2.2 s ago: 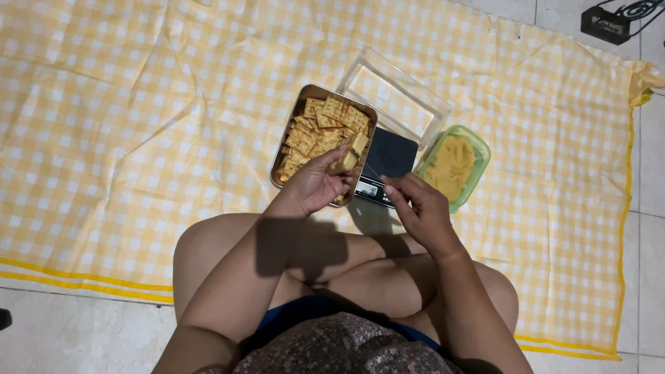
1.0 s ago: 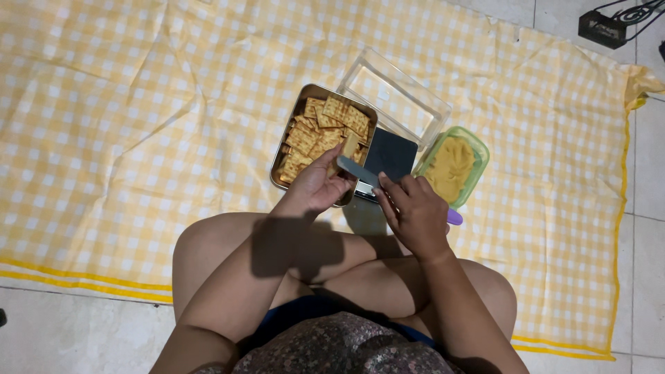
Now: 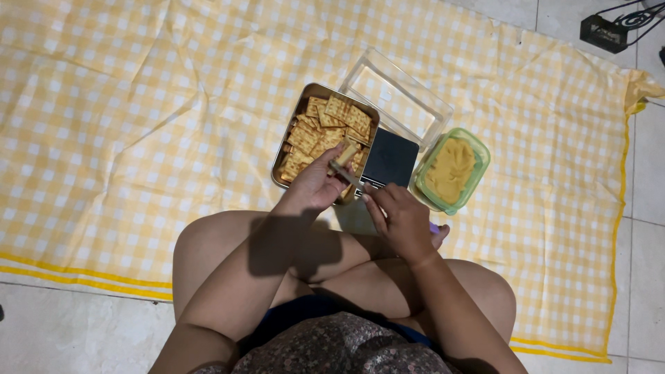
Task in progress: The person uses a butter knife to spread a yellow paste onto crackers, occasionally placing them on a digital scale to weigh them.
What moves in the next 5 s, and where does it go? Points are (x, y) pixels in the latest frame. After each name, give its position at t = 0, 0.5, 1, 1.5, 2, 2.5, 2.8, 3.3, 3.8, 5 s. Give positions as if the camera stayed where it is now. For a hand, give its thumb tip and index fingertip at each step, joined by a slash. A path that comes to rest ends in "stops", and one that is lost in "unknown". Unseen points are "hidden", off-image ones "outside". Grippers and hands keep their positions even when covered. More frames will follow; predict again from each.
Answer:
butter knife with purple handle: (368, 190) (369, 184) (389, 176) (399, 180) (393, 183) (448, 206) (440, 205) (439, 211) (451, 209) (396, 190)
cracker sandwich with yellow filling: (346, 155) (352, 149) (342, 155) (334, 162) (342, 161) (336, 162) stops
right hand: (366, 198)/(365, 193) (374, 192)/(369, 193) (392, 179)/(382, 192) (404, 182)/(396, 195) (395, 189)/(393, 205) (447, 209)/(453, 214) (440, 219)/(445, 225) (436, 227)/(443, 231) (452, 209)/(450, 219) (413, 231)/(392, 197)

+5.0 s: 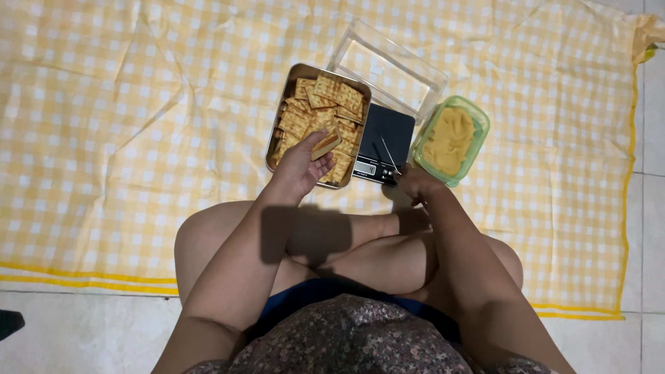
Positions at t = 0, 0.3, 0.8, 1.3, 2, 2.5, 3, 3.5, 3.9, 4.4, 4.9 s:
butter knife with purple handle: (396, 166) (398, 162) (404, 150) (402, 139) (403, 139) (405, 140) (404, 138) (412, 130) (428, 141) (416, 134) (413, 137)
cracker sandwich with yellow filling: (325, 144) (326, 146) (333, 142) (361, 153) (364, 150) (366, 153) (370, 154) (375, 146) (378, 143) (377, 155) (382, 156)
left hand: (330, 129)/(324, 141) (330, 131)/(324, 143) (338, 142)/(325, 136) (360, 164)/(351, 145) (356, 154)/(350, 143) (361, 155)/(355, 151) (366, 156)/(361, 145) (369, 159)/(366, 139) (360, 151)/(377, 148) (371, 155)/(364, 140) (363, 143)/(346, 136)
right hand: (416, 206)/(393, 174) (401, 197)/(399, 170) (403, 153)/(402, 171) (375, 152)/(378, 146) (376, 152)/(381, 148) (377, 154)/(381, 151) (376, 157)/(385, 150) (375, 157)/(386, 139) (384, 151)/(401, 116) (380, 160)/(387, 134) (387, 154)/(392, 151)

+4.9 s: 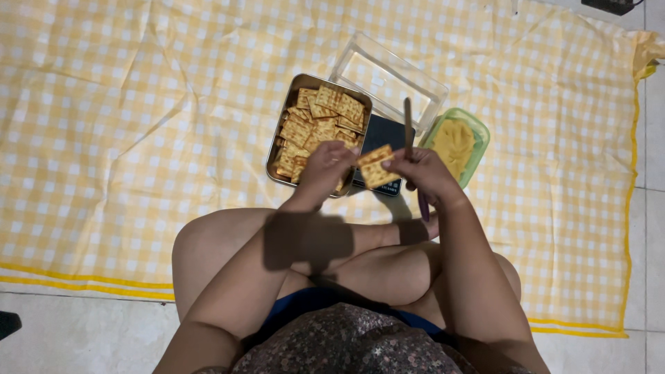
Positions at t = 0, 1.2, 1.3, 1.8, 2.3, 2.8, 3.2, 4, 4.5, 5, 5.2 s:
butter knife with purple handle: (409, 148) (400, 134) (403, 134) (417, 129) (418, 131) (395, 144) (428, 110) (448, 83) (448, 87) (456, 83) (489, 80)
cracker sandwich with yellow filling: (378, 166) (389, 144) (388, 144) (389, 148) (389, 148) (388, 146) (407, 124) (431, 98) stops
left hand: (360, 153)/(343, 145) (326, 138)/(317, 137) (324, 137)/(316, 136) (304, 131)/(295, 133) (282, 125)/(252, 127) (287, 125)/(257, 133) (287, 120)/(261, 130) (297, 115)/(273, 118) (296, 114)/(277, 118) (294, 115)/(277, 119) (290, 114)/(273, 118)
right hand: (383, 164)/(389, 161) (382, 146)/(399, 138) (384, 143)/(403, 137) (399, 135)/(412, 139) (413, 140)/(413, 142) (388, 152)/(401, 151) (411, 127)/(421, 125) (433, 93)/(442, 103) (424, 95)/(449, 100) (434, 83)/(454, 100) (468, 75)/(479, 92)

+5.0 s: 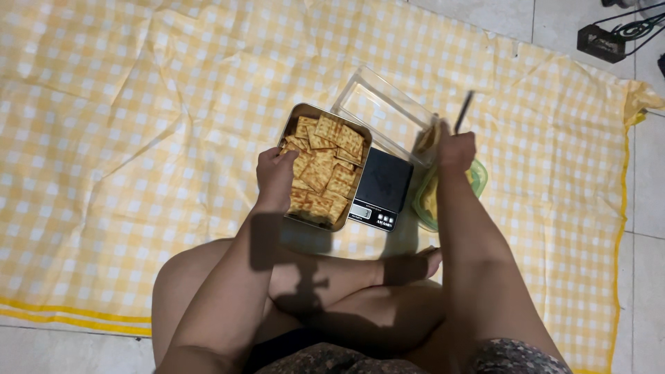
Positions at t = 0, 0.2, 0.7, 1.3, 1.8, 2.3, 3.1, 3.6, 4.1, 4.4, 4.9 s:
butter knife with purple handle: (458, 125) (491, 124) (349, 159) (352, 160) (361, 166) (473, 205) (447, 195) (452, 208) (445, 212) (457, 223) (454, 213)
single square cracker: (319, 169) (319, 169) (319, 169) (319, 177) (330, 177) (318, 174) (316, 176) (316, 178) (318, 177) (318, 178) (334, 180)
green plastic tub of yellow paste: (450, 192) (450, 192) (450, 192) (450, 192) (450, 192) (450, 192) (446, 195) (455, 205) (453, 202) (456, 205) (450, 205)
left hand: (295, 150)/(276, 151) (291, 150)/(272, 150) (281, 154)/(270, 156) (308, 171)/(306, 178) (323, 165)/(326, 168) (316, 167)/(314, 170) (316, 168)/(312, 168) (316, 169)/(311, 170) (318, 169)/(313, 170) (319, 170)/(314, 170) (324, 168)/(324, 169)
right hand: (437, 122)/(455, 140) (470, 117)/(480, 133) (344, 178)/(349, 168) (348, 174)/(353, 170) (349, 184)/(361, 181) (475, 216)/(471, 204) (455, 205)/(453, 207) (418, 238)/(460, 203) (426, 233)/(449, 224) (430, 233)/(455, 231) (459, 220)/(454, 212)

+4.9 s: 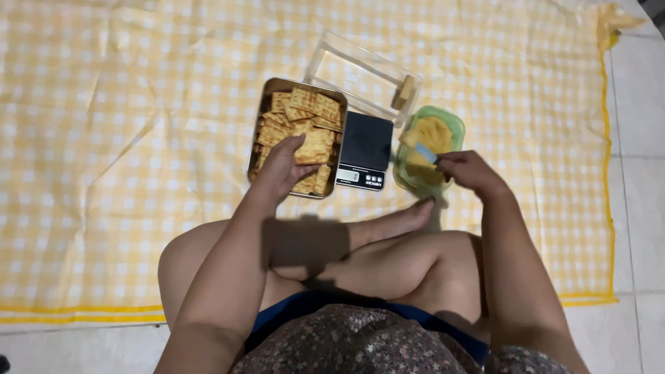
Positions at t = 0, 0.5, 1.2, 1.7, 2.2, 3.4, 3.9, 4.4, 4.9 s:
butter knife with purple handle: (435, 159) (355, 148) (346, 152) (355, 152) (376, 148) (430, 153) (433, 165) (442, 168) (427, 150)
single square cracker: (314, 146) (322, 147) (310, 139) (309, 136) (298, 128) stops
left hand: (301, 136)/(303, 138) (304, 136)/(324, 138) (289, 134)/(308, 130) (288, 133)/(305, 128) (276, 125)/(285, 120) (282, 127)/(291, 120) stops
right hand: (440, 165)/(436, 159) (370, 172)/(357, 143) (369, 172)/(348, 150) (379, 170)/(358, 150) (394, 174)/(380, 146) (433, 161)/(437, 161) (438, 168)/(439, 174) (443, 170)/(446, 175) (433, 156)/(435, 162)

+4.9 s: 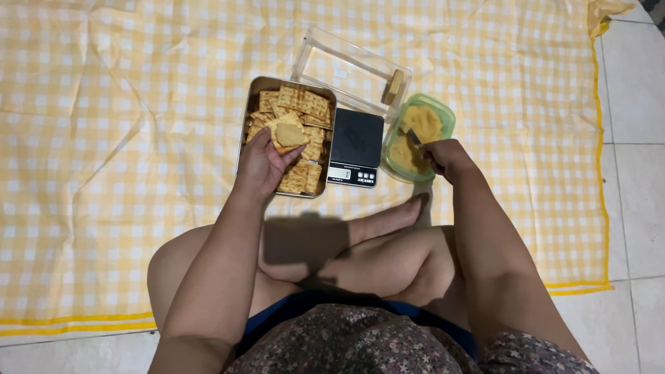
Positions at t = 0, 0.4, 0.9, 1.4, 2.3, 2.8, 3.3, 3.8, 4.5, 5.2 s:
butter knife with purple handle: (420, 145) (425, 145) (443, 140) (362, 148) (329, 149) (340, 146) (337, 148) (334, 147) (345, 146) (335, 164)
single square cracker: (288, 133) (288, 132) (290, 134) (299, 137) (296, 137) (293, 133) (287, 125) (288, 126) (283, 127) (266, 117)
left hand: (269, 129)/(279, 122) (270, 126)/(279, 120) (270, 126)/(285, 119) (279, 131)/(294, 125) (275, 133)/(294, 127) (271, 131)/(288, 125) (265, 124)/(281, 116) (268, 126)/(278, 120) (262, 128)/(278, 120) (244, 119)/(260, 110)
right hand: (425, 151)/(428, 157) (426, 147)/(428, 152) (443, 146)/(441, 145) (370, 164)/(361, 149) (351, 171)/(331, 149) (363, 165)/(343, 147) (348, 175)/(343, 152) (344, 174)/(338, 151) (367, 167)/(347, 147) (330, 168)/(333, 162)

